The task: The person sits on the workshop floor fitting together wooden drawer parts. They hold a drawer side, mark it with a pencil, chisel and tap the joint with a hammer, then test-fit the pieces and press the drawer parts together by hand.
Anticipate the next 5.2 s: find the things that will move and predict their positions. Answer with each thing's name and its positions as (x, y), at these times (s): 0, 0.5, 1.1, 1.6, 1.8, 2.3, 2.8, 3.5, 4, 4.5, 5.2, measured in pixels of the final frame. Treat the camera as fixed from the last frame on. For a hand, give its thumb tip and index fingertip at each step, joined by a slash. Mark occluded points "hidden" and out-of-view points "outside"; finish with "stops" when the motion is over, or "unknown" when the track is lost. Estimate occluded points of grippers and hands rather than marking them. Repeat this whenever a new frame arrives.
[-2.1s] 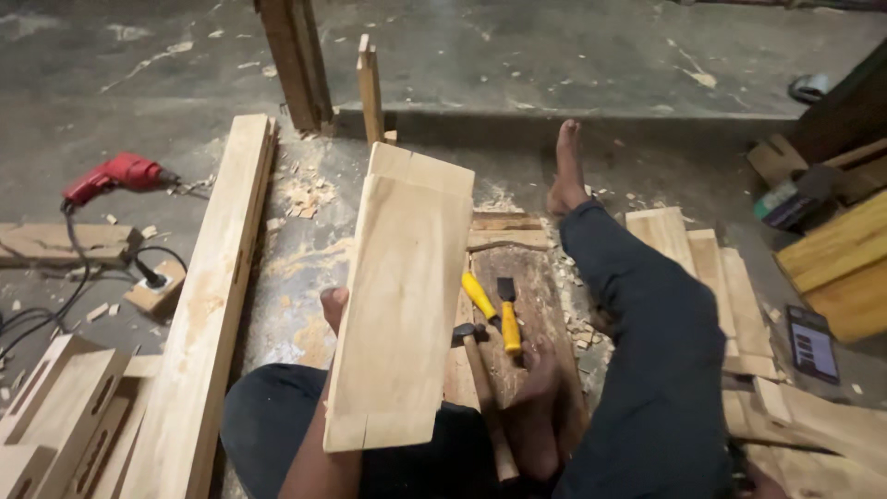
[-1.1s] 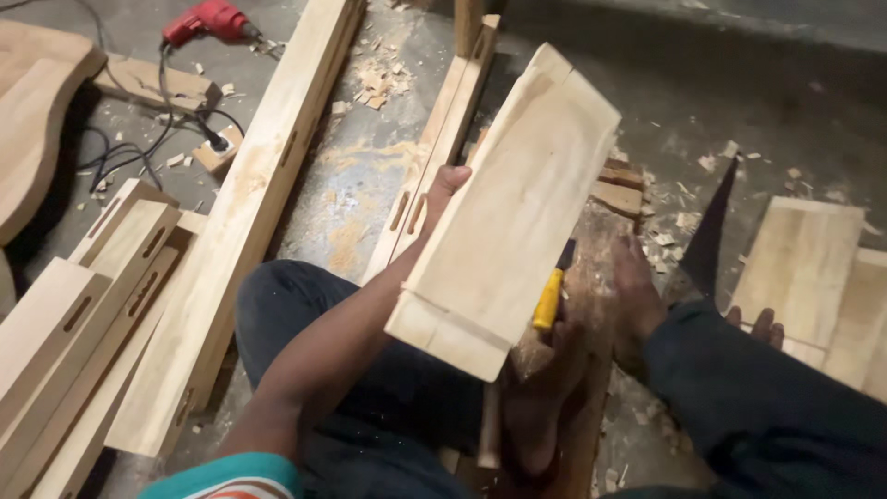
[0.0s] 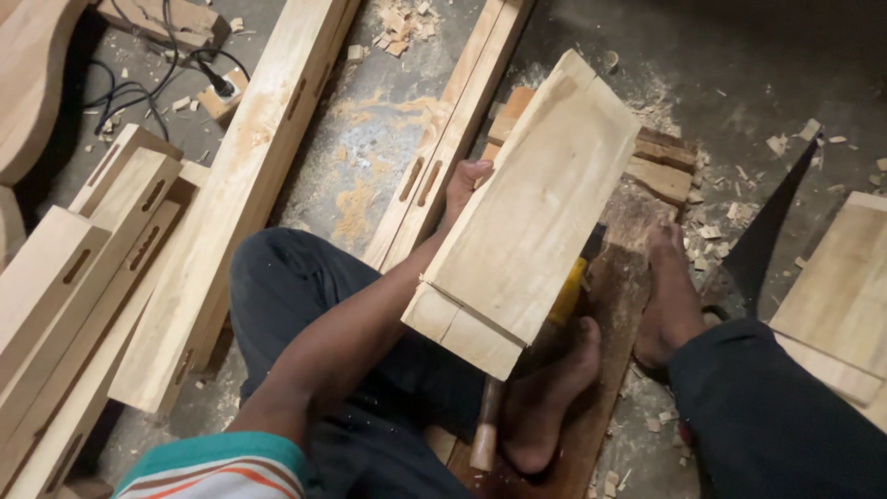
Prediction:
pale wooden drawer side with tenoned ends: (527, 215) (534, 215) (564, 195) (573, 180) (495, 151) (390, 149) (300, 101) (320, 126) (327, 142) (309, 100) (351, 104)
left hand: (486, 162)/(534, 166) (562, 176)/(538, 145) (590, 235)/(607, 150) (580, 192)/(578, 109) (448, 123)/(515, 102) (321, 129)/(375, 91) (261, 138)/(308, 75) (259, 149)/(312, 79) (234, 125)/(283, 73) (313, 137)/(313, 127) (342, 143)/(330, 115)
right hand: (673, 214)/(641, 203) (676, 212)/(626, 207) (669, 229)/(616, 221) (662, 232)/(621, 221) (646, 233)/(613, 226) (656, 205)/(636, 203) (656, 202)/(641, 201) (650, 233)/(638, 232) (647, 208)/(639, 209) (646, 210)/(640, 213) (639, 219)/(634, 223)

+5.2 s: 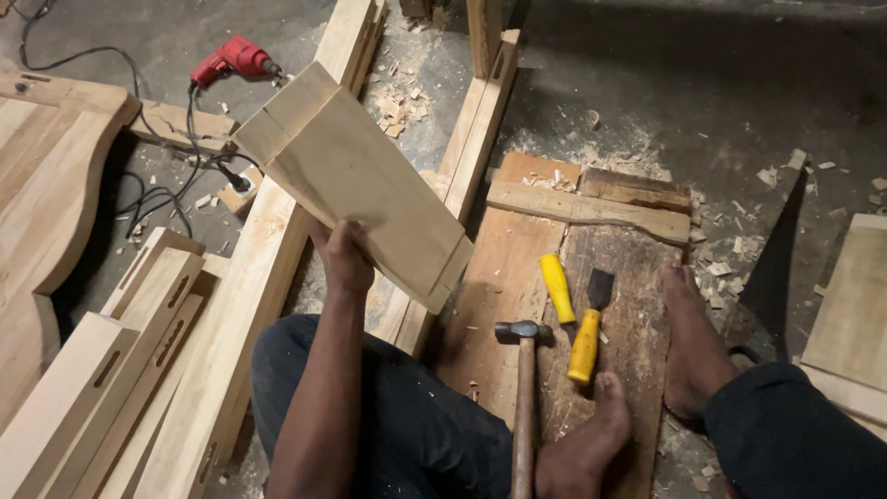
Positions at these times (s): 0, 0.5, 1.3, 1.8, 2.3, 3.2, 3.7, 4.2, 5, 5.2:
pale wooden drawer side with tenoned ends: (356, 187) (379, 187) (562, 183) (557, 214) (559, 214) (554, 213) (556, 212) (548, 211) stops
hand saw: (772, 270) (772, 270) (835, 320) outside (861, 326) (710, 343) (681, 357) (695, 279) (680, 384) (709, 253)
left hand: (350, 223)/(338, 198) (372, 217)/(370, 191) (572, 157)/(576, 132) (582, 227)/(621, 200) (611, 238)/(635, 192) (618, 239)/(659, 216) (619, 261)/(660, 217) (613, 245)/(618, 188) (614, 246)/(611, 192) (615, 247)/(609, 196)
right hand: (648, 261)/(644, 266) (643, 285)/(642, 291) (840, 392)/(837, 400) outside (804, 414)/(798, 422) (637, 407)/(636, 420) (689, 286)/(782, 213) (662, 268)/(750, 232) (686, 255)/(798, 201) (659, 260)/(772, 209)

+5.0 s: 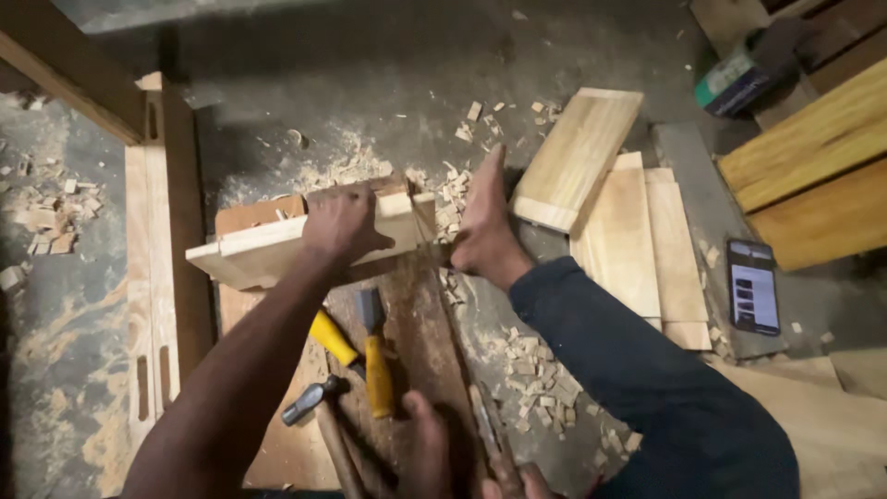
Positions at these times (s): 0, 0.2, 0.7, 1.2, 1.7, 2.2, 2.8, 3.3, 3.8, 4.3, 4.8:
hand saw: (468, 367) (428, 239) (449, 304) (469, 369) (467, 377) (451, 318) (458, 347) (423, 241) (407, 189) (436, 286) (474, 384)
right hand: (441, 231)/(491, 147) (421, 248)/(477, 163) (427, 232)/(462, 162) (439, 226)/(484, 152) (450, 229)/(498, 157) (426, 226)/(473, 173) (434, 227)/(493, 154) (414, 235)/(465, 163) (406, 238)/(420, 236) (427, 252)/(471, 185) (439, 225)/(474, 172)

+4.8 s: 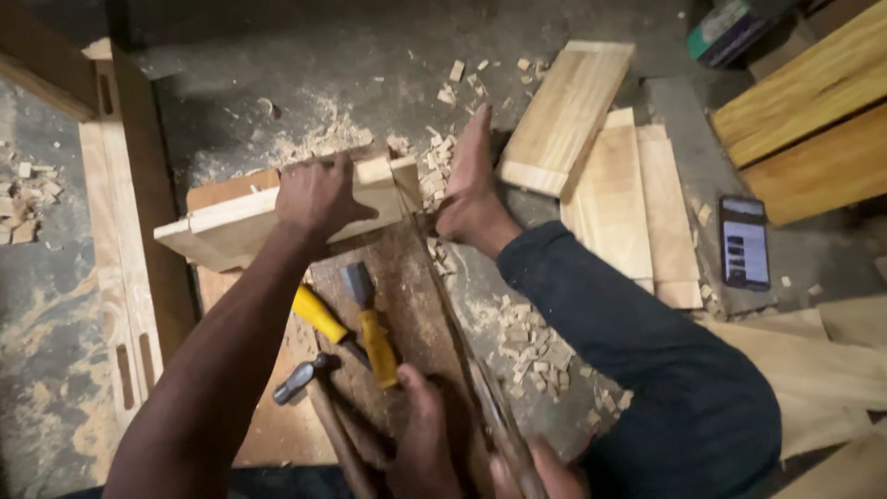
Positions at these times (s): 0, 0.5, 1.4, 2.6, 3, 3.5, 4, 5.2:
pale wooden drawer side with tenoned ends: (284, 216) (283, 217) (289, 205) (297, 212) (296, 212) (318, 221) (251, 214) (222, 281)
hand saw: (468, 353) (442, 291) (678, 326) (646, 165) (652, 194) stops
wide chisel with yellow handle: (374, 331) (374, 331) (374, 331) (374, 331) (374, 331) (374, 331) (374, 331) (405, 362)
narrow chisel with yellow handle: (327, 322) (327, 322) (327, 322) (327, 322) (327, 322) (327, 322) (327, 322) (393, 276)
left hand: (377, 217)/(341, 163) (375, 217)/(339, 166) (367, 206)/(334, 167) (374, 213)/(342, 163) (378, 214)/(344, 164) (392, 218)/(370, 179) (275, 196)/(228, 136) (156, 233)/(159, 229)
right hand: (425, 194)/(459, 135) (414, 201)/(418, 198) (431, 172)/(433, 173) (600, 228)/(630, 207) (513, 294)/(504, 243) (533, 291)/(545, 254) (511, 279)/(522, 249) (397, 292)/(412, 267)

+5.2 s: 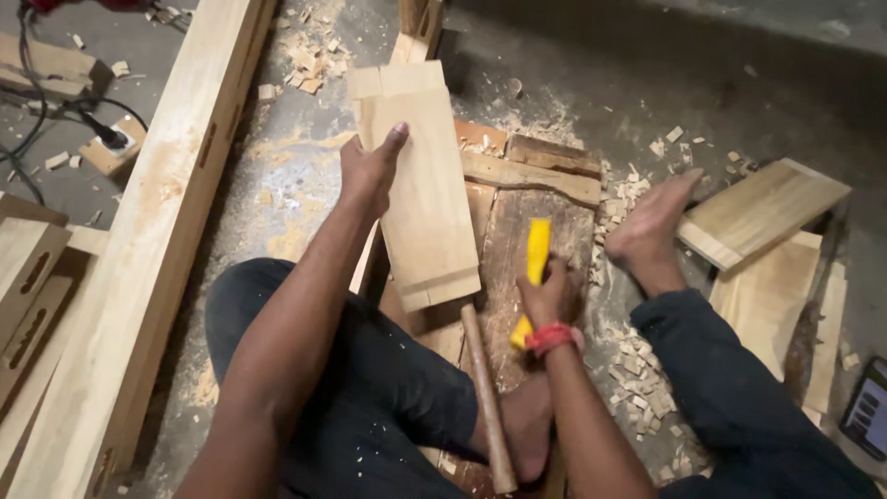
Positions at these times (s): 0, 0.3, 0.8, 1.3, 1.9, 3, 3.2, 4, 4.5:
pale wooden drawer side with tenoned ends: (416, 187) (444, 198) (469, 228) (381, 149) (441, 214) (478, 230) (471, 245) (474, 265) (481, 284)
ball-peen hammer with wooden handle: (484, 381) (484, 381) (484, 381) (477, 374) (571, 407) (589, 426) (584, 419) (558, 375) (556, 356)
wide chisel with yellow handle: (525, 327) (526, 357) (531, 353) (489, 390) (592, 459) (607, 463) (604, 458) (580, 407) (581, 391)
narrow chisel with yellow handle: (538, 259) (521, 286) (532, 289) stops
left hand: (407, 127)/(399, 126) (440, 132)/(431, 137) (474, 160)/(451, 166) (375, 87)/(349, 90) (443, 151)/(434, 153) (490, 187)/(479, 165) (485, 189)/(474, 182) (478, 204)/(454, 198) (481, 224)/(458, 218)
right hand: (516, 278)/(538, 266) (511, 306)/(533, 293) (515, 301)/(539, 284) (449, 339)/(472, 333) (557, 398)/(567, 397) (571, 423)/(578, 419) (564, 425)/(574, 421) (547, 399)/(556, 391) (541, 378)/(549, 371)

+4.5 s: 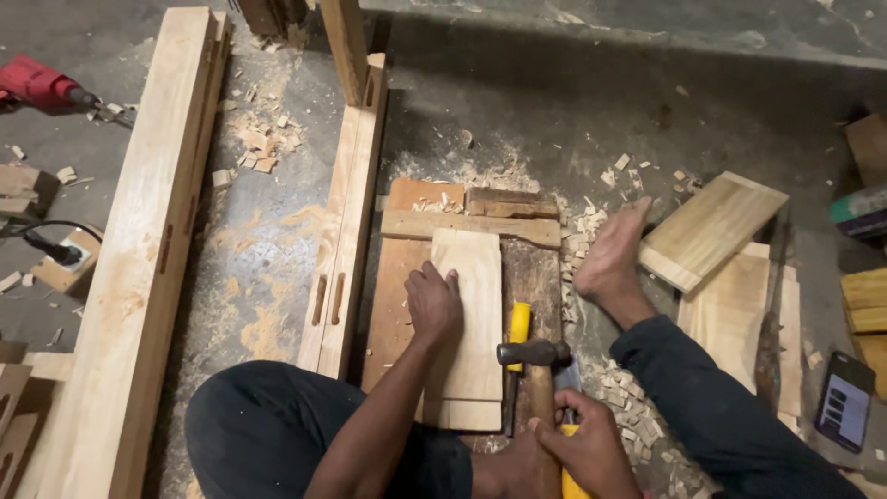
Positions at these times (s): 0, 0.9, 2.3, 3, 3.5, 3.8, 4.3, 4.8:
pale wooden drawer side with tenoned ends: (464, 330) (442, 302) (438, 312) stops
ball-peen hammer with wooden handle: (542, 423) (474, 406) (606, 424) (569, 284) (490, 201) (533, 202) (544, 222) (535, 224)
wide chisel with yellow handle: (571, 450) (492, 407) (389, 168) (430, 195) (429, 196) (410, 192) (424, 198) (430, 195)
left hand: (454, 274)/(432, 270) (425, 240)/(405, 224) (416, 171)/(408, 162) (448, 207)/(444, 199) (450, 210)/(447, 203) (433, 200)/(428, 193) (443, 207)/(438, 200) (451, 204)/(445, 199)
right hand: (534, 426)/(541, 416) (454, 377)/(472, 367) (573, 470)/(586, 434) (563, 327)/(568, 296) (508, 223)/(519, 216) (536, 234)/(549, 228) (540, 253)/(554, 253) (531, 257)/(547, 263)

